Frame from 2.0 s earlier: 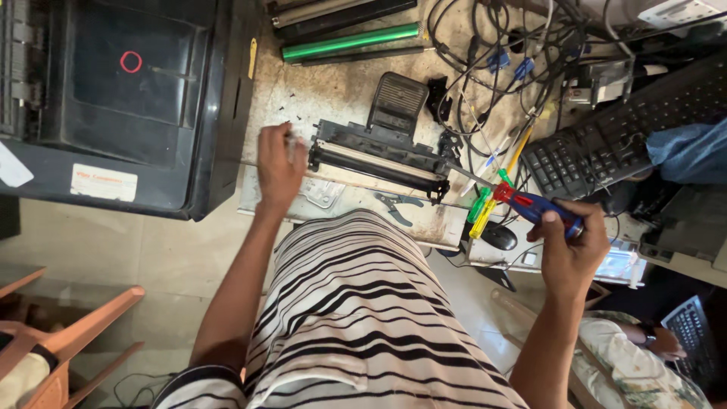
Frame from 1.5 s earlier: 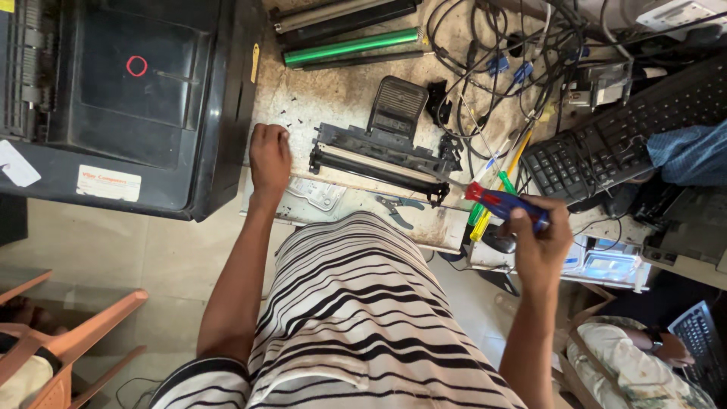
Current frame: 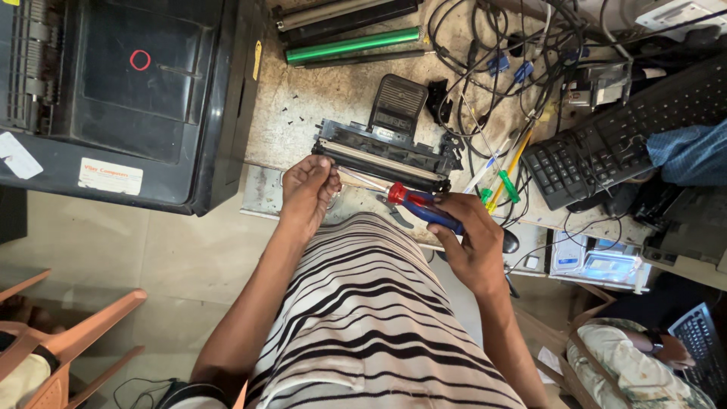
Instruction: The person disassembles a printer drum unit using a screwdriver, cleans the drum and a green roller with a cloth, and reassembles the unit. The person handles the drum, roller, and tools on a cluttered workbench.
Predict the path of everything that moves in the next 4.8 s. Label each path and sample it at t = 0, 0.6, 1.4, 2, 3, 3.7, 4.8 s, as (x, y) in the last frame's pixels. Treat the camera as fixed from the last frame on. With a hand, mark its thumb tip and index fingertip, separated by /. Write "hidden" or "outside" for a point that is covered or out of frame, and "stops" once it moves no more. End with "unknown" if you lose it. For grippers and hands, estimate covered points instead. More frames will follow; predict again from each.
red and blue screwdriver: (411, 201) (410, 186) (393, 140) (376, 144) (333, 142) (343, 137) (343, 137)
left hand: (327, 161)/(329, 165) (327, 164)/(328, 159) (349, 145)/(323, 132) (352, 149)/(327, 136) (355, 146)/(330, 131) stops
right hand: (429, 224)/(442, 201) (441, 194)/(443, 186) (407, 146)/(417, 125) (388, 151)/(393, 130) (354, 168)/(327, 158) (344, 153)/(340, 144) (364, 160)/(339, 153)

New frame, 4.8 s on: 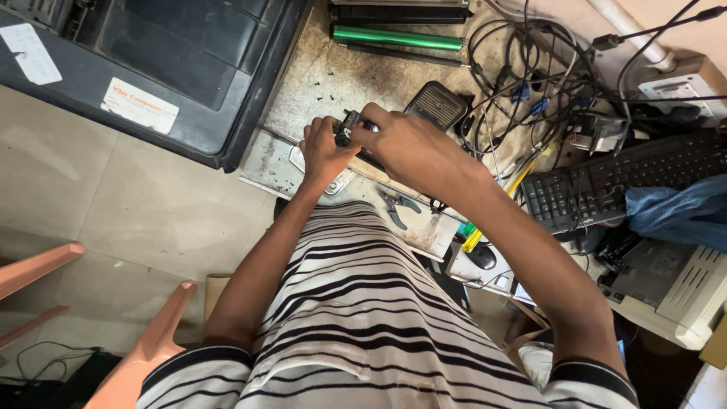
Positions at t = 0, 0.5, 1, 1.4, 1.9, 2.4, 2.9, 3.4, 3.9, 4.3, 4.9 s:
right hand: (384, 153)/(361, 141) (373, 150)/(349, 129) (350, 154)/(330, 122) (358, 136)/(352, 119) (360, 129)/(366, 112) (360, 133)/(364, 122) (368, 142)/(356, 130) (363, 151)/(353, 130) (364, 150)/(351, 130) (373, 155)/(361, 123) (378, 150)/(360, 116)

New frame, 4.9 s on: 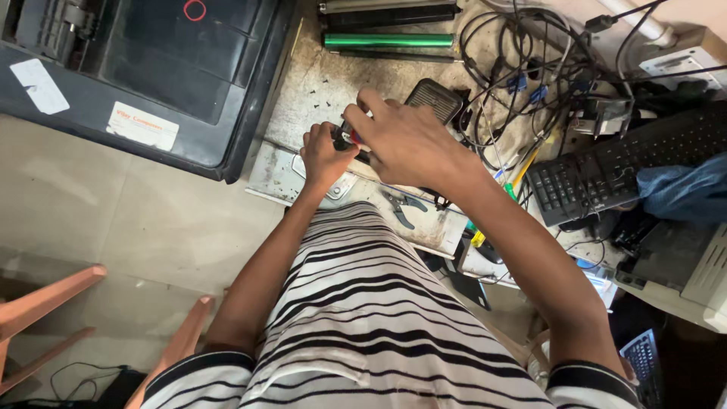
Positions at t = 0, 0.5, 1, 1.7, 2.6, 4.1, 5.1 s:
black toner cartridge unit: (395, 161) (396, 160) (397, 162) (395, 155) (396, 159) (380, 156) (353, 181)
red and blue screwdriver: (359, 134) (361, 133) (360, 132) (348, 125) (345, 141) (526, 150) (526, 150)
left hand: (366, 142)/(340, 121) (364, 139)/(341, 119) (365, 139)/(340, 118) (349, 133)/(338, 118) (347, 140)/(335, 121) (338, 142)/(325, 107) (262, 163)/(301, 165)
right hand: (377, 151)/(357, 120) (371, 154)/(364, 117) (359, 142)/(363, 118) (352, 146)/(346, 122) (327, 151)/(356, 133) (426, 195)/(429, 184) (432, 205)/(435, 191)

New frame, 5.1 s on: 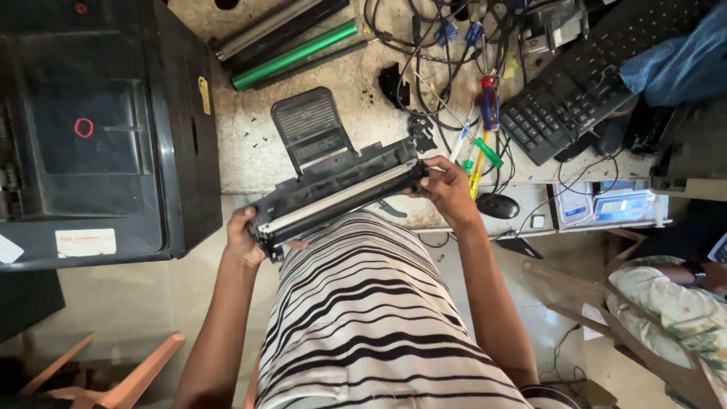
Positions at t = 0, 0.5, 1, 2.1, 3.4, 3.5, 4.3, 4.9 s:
black toner cartridge unit: (337, 190) (332, 178) (326, 156) (341, 99) (372, 98) (369, 97) (362, 81) (385, 108)
white and blue toothbrush: (462, 135) (464, 132) (475, 151) (380, 195) (415, 72) (392, 99) (369, 207) (478, 126)
left hand: (248, 207)/(287, 194) (255, 226)/(279, 194) (253, 212)/(284, 182) (275, 171)/(301, 134) (341, 189)/(346, 127) (336, 186)/(344, 123) (299, 165)/(324, 120) (298, 173)/(319, 128)
right hand: (424, 183)/(423, 167) (451, 144)/(469, 144) (476, 170)/(466, 176) (408, 200)/(400, 186) (419, 100)/(420, 98) (396, 130)/(401, 124) (409, 225)/(395, 198) (512, 135)/(505, 125)

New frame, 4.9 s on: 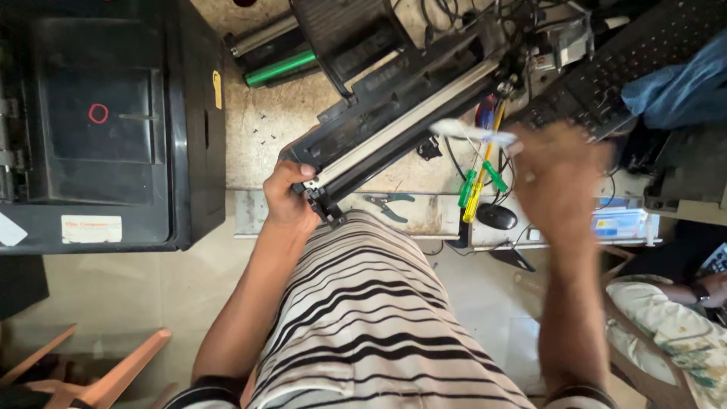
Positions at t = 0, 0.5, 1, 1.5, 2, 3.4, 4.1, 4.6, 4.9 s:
black toner cartridge unit: (394, 114) (399, 123) (395, 115) (387, 118) (397, 123) (342, 112) (357, 116) (363, 97) (364, 104)
white and blue toothbrush: (488, 136) (450, 144) (437, 141) (521, 102) (373, 175) hidden (450, 128) (376, 183) (483, 104)
left hand: (304, 172)/(328, 130) (306, 169)/(338, 141) (304, 162)/(330, 123) (285, 161)/(313, 120) (297, 160)/(325, 127) (262, 172)/(276, 146) (282, 175)/(297, 144) (281, 155)/(296, 134) (282, 162)/(297, 138)
right hand: (518, 148)/(510, 138) (458, 150)/(482, 125) (449, 152)/(477, 132) (534, 121)/(567, 114) (392, 177)/(414, 156) (446, 232)/(444, 236) (450, 150)/(445, 157) (395, 198)/(391, 187) (486, 125)/(484, 121)

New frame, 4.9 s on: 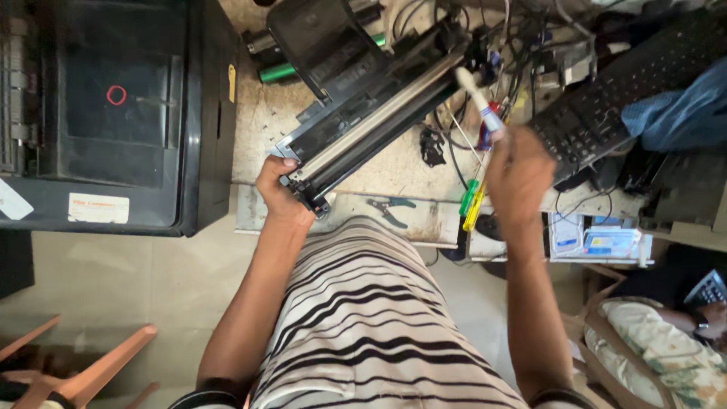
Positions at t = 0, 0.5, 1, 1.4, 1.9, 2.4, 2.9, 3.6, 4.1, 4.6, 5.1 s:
black toner cartridge unit: (373, 109) (387, 114) (385, 115) (382, 112) (368, 120) (374, 128) (396, 126) (386, 123) (332, 155) (344, 194) (356, 197)
white and blue toothbrush: (488, 116) (364, 189) (386, 170) (419, 170) (478, 129) (464, 137) (396, 147) (445, 140) (503, 138) (470, 130) (467, 134)
left hand: (287, 160)/(304, 138) (302, 151)/(324, 132) (308, 178)/(327, 135) (294, 166)/(317, 143) (280, 158)/(311, 139) (281, 154)/(306, 136) (302, 154)/(326, 140) (285, 147)/(301, 137) (239, 176)/(266, 156) (271, 203)/(292, 191) (291, 184)/(311, 177)
right hand: (490, 136)/(488, 132) (408, 193)/(403, 188) (419, 179)/(417, 173) (434, 181)/(428, 176) (471, 158)/(468, 164) (479, 154)/(483, 149) (414, 154)/(426, 142) (461, 144)/(476, 139) (507, 164)/(511, 146) (473, 159)/(467, 156) (428, 194)/(421, 186)

